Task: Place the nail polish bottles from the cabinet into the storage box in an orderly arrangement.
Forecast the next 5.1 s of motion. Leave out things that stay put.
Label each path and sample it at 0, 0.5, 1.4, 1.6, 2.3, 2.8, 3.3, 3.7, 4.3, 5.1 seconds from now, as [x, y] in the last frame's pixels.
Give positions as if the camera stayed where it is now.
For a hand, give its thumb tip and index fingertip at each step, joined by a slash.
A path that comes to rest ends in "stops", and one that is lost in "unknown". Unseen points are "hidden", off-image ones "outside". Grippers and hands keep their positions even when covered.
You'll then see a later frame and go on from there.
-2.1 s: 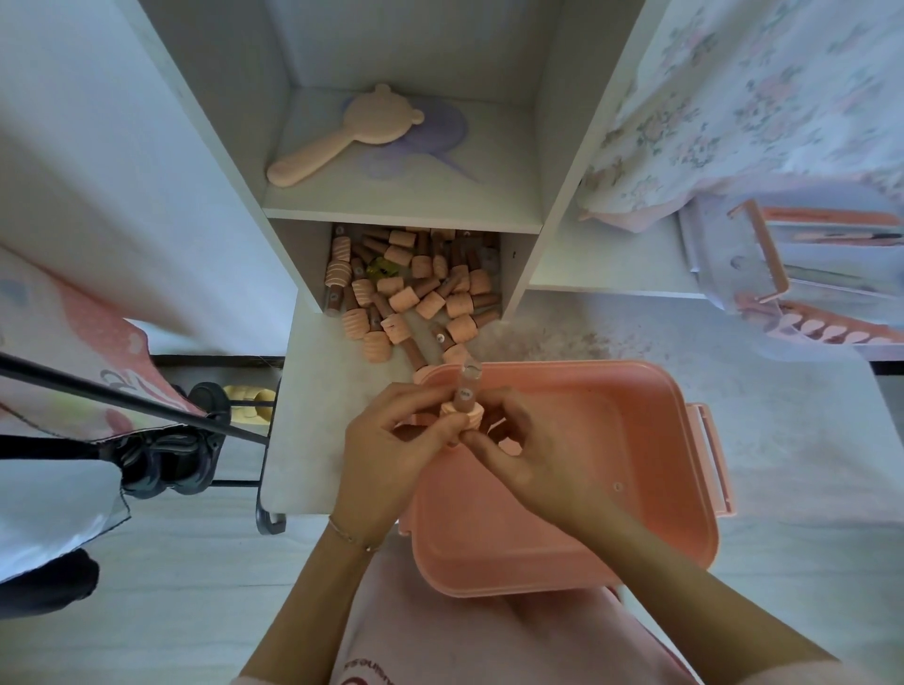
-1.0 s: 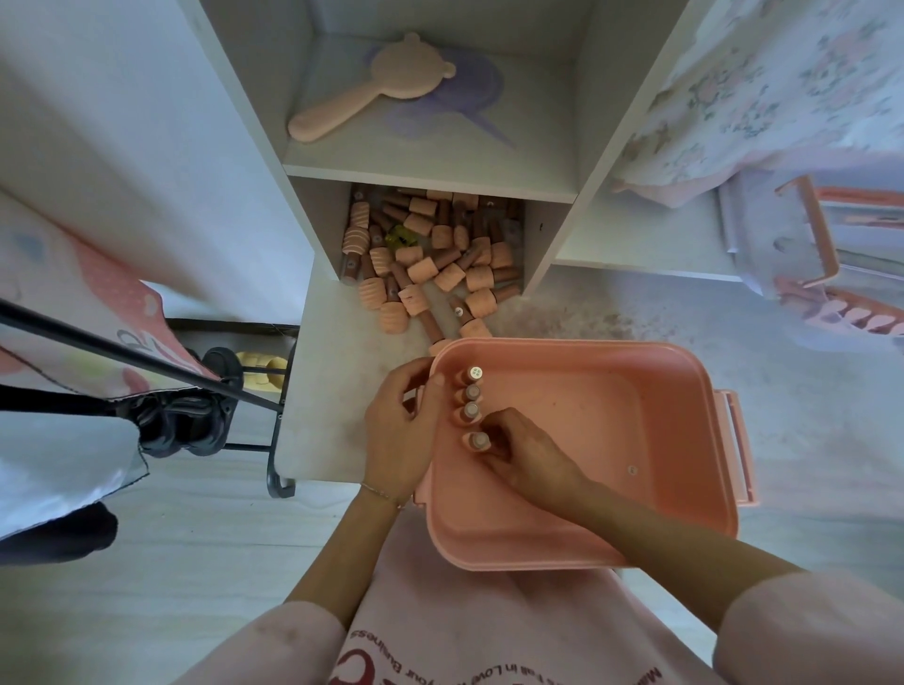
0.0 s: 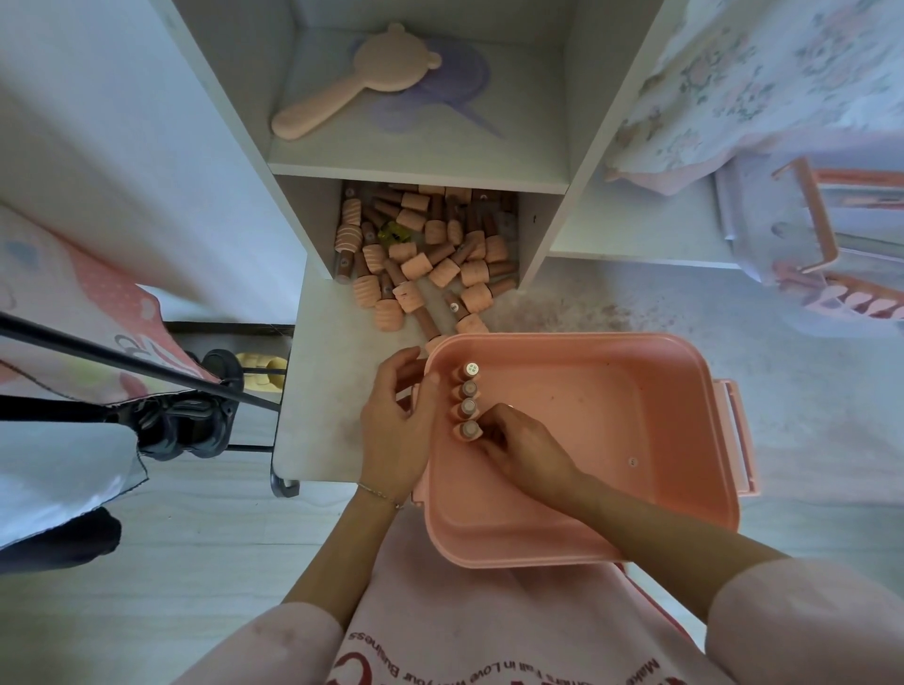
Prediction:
pink ribbed nail polish bottle: [468, 319] [468, 319] [467, 324] [464, 325] [522, 357] [500, 466] [498, 462] [473, 465] [467, 459] [467, 458]
pink ribbed nail polish bottle: [388, 306] [388, 306] [386, 299] [388, 304] [377, 331] [400, 364] [398, 375] stops
left hand: [434, 369]/[425, 345] [434, 371]/[440, 353] [389, 305]/[372, 309] [396, 306]/[379, 316] [388, 340]/[374, 314] [411, 371]/[393, 349] [413, 375]/[394, 358] stops
right hand: [477, 433]/[483, 430] [506, 420]/[508, 408] [462, 326]/[486, 325] [462, 331]/[484, 329] [518, 376]/[520, 362] [497, 468]/[494, 452] [507, 465]/[504, 449] [478, 467]/[483, 456] [474, 461]/[481, 452] [485, 475]/[484, 445]

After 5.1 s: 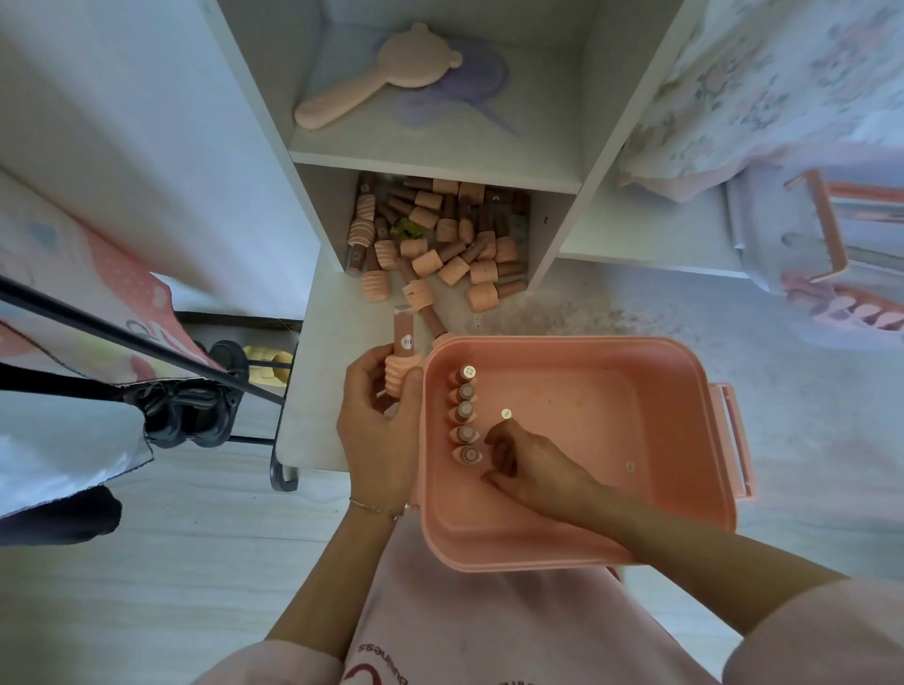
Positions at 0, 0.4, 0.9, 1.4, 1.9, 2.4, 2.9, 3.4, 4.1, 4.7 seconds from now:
pink ribbed nail polish bottle: [403, 362] [469, 376] [553, 455] [521, 479] [521, 481] [476, 482] [467, 475] stops
left hand: [414, 366]/[399, 345] [472, 395]/[465, 352] [473, 428]/[467, 422] [474, 465]/[470, 456] [486, 449]/[472, 442] [425, 429]/[424, 395] stops
right hand: [485, 472]/[485, 441] [516, 374]/[515, 345] [541, 457]/[545, 453] [517, 475]/[511, 457] [524, 477]/[522, 470] [477, 483]/[480, 472] [465, 480]/[467, 469] [468, 476]/[466, 460] [503, 486]/[501, 461] [493, 461]/[484, 451]

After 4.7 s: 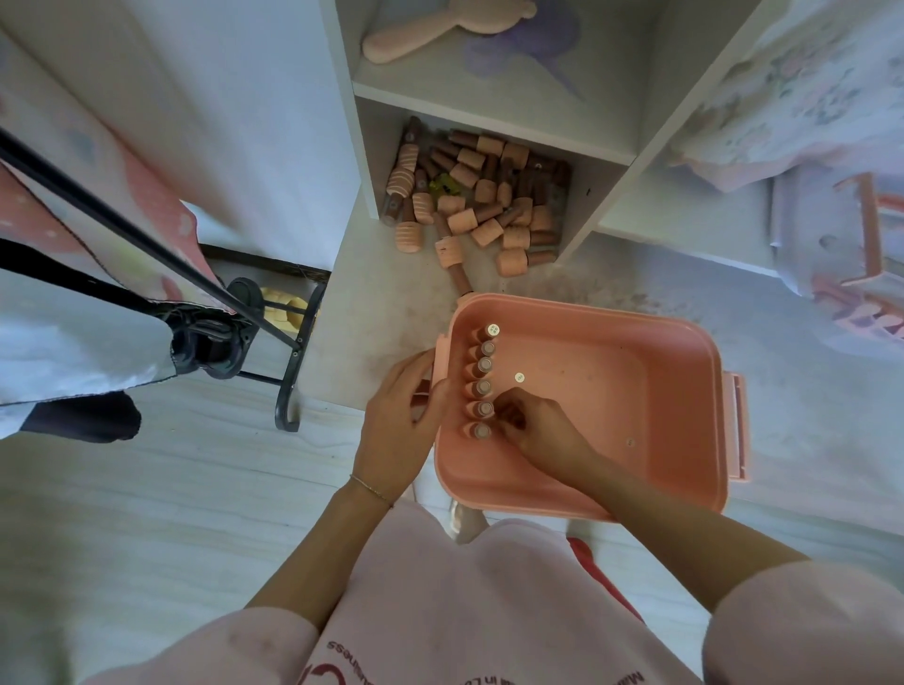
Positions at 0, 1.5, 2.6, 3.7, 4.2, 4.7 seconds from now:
left hand: [440, 378]/[442, 348] [444, 377]/[445, 349] [441, 377]/[444, 350] [444, 386]/[451, 356] [421, 304]/[425, 294] [460, 244]/[437, 244]
right hand: [501, 420]/[493, 410] [502, 451]/[501, 427] [483, 437]/[481, 427] [559, 299]/[550, 277] [519, 263]/[504, 250] [521, 258]/[517, 257]

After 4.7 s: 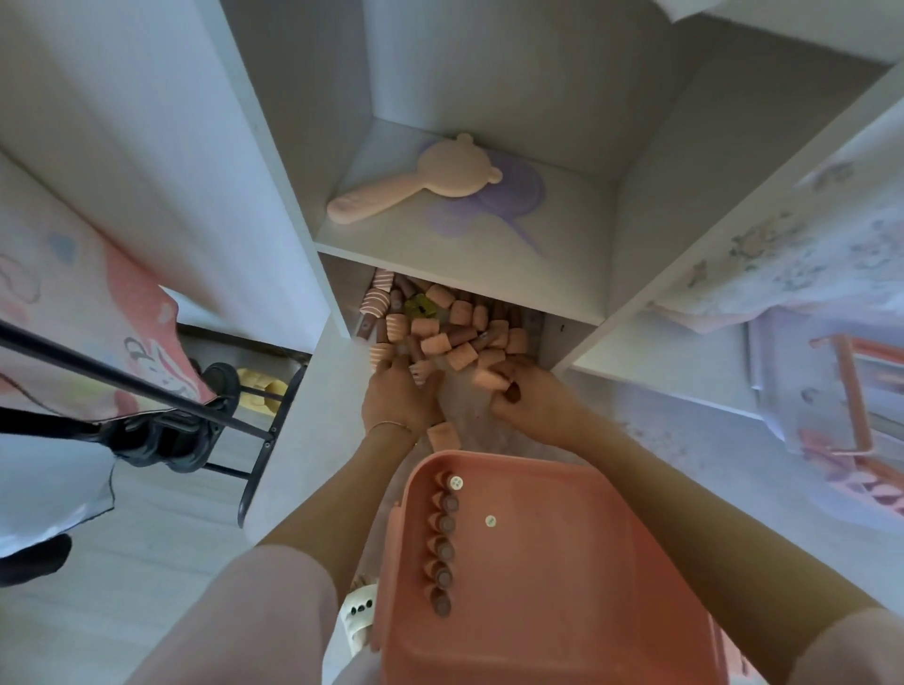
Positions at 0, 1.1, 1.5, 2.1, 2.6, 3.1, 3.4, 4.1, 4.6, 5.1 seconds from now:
pink ribbed nail polish bottle: [496, 383] [511, 513] [500, 496] [488, 483] hidden hidden hidden hidden [489, 484] [487, 484]
pink ribbed nail polish bottle: [421, 367] [382, 480] stops
left hand: [433, 369]/[410, 365] [407, 482]/[386, 475] [401, 485]/[377, 468] [403, 484]/[380, 470] [404, 486]/[379, 472] [404, 486]/[381, 478] [403, 485]/[378, 474] stops
right hand: [494, 394]/[490, 392] [509, 523]/[515, 510] [493, 510]/[497, 496] [483, 492]/[489, 479] [483, 481]/[479, 469] [459, 478]/[465, 484] [461, 479]/[465, 483] [458, 483]/[465, 481] [511, 524]/[516, 484] [482, 495]/[484, 479]

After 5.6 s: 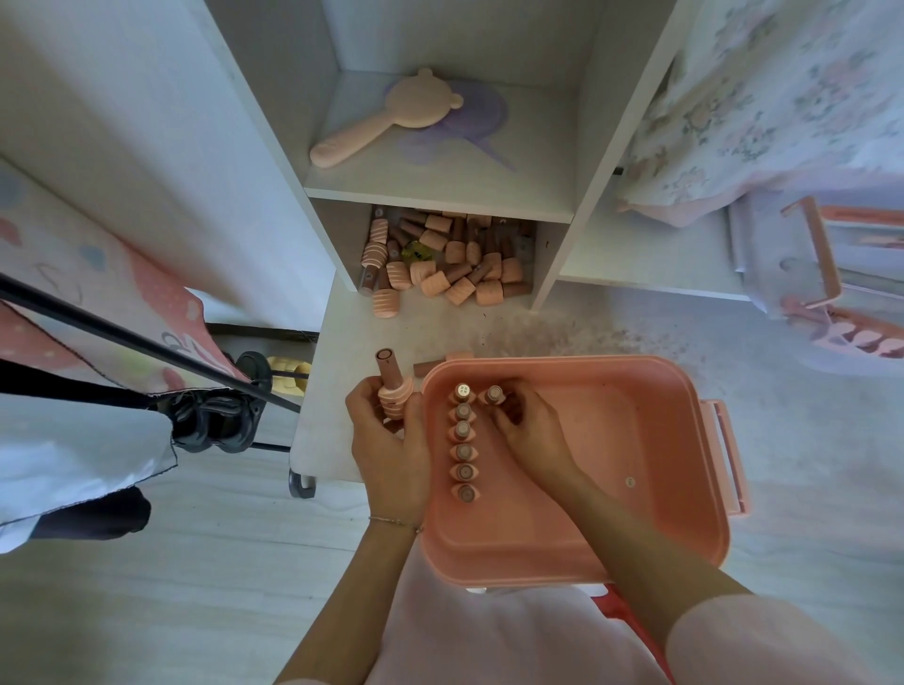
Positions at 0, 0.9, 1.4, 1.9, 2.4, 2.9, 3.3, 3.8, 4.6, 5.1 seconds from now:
pink ribbed nail polish bottle: [393, 387] [453, 408] [533, 440] [502, 417] [493, 416] stops
left hand: [414, 393]/[390, 379] [468, 425]/[457, 398] [466, 430]/[461, 397] [419, 414]/[429, 385] stops
right hand: [491, 407]/[489, 394] [499, 394]/[501, 361] [542, 441]/[543, 428] [508, 422]/[505, 412] [494, 419]/[493, 403] [504, 405]/[512, 388] [496, 391]/[494, 375] [492, 422]/[487, 402] stops

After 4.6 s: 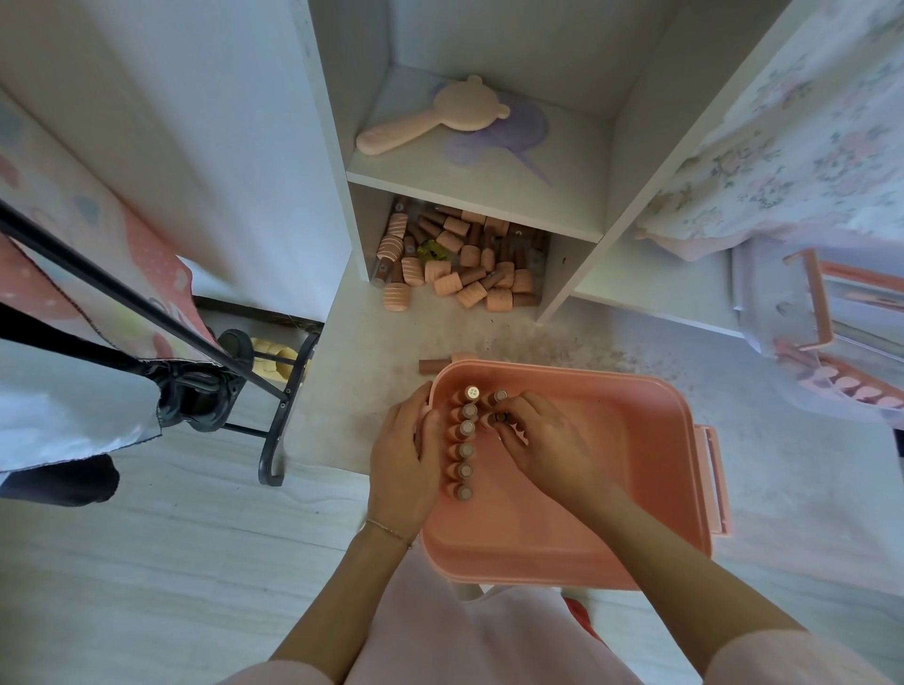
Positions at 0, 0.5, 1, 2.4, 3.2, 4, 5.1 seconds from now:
pink ribbed nail polish bottle: [506, 299] [506, 299] [506, 299] [478, 306] [557, 468] [521, 445] [493, 428]
pink ribbed nail polish bottle: [397, 291] [397, 291] [397, 291] [384, 297] [406, 387] [422, 419] [428, 403]
left hand: [431, 407]/[438, 380] [430, 406]/[439, 380] [429, 409]/[441, 381] [390, 305]/[378, 306] [428, 399]/[411, 378] [433, 417]/[422, 402] [439, 399]/[438, 388]
right hand: [496, 423]/[492, 404] [494, 423]/[489, 403] [538, 400]/[533, 377] [493, 322]/[489, 318] [550, 478]/[559, 468] [522, 457]/[519, 443] [495, 446]/[506, 434]

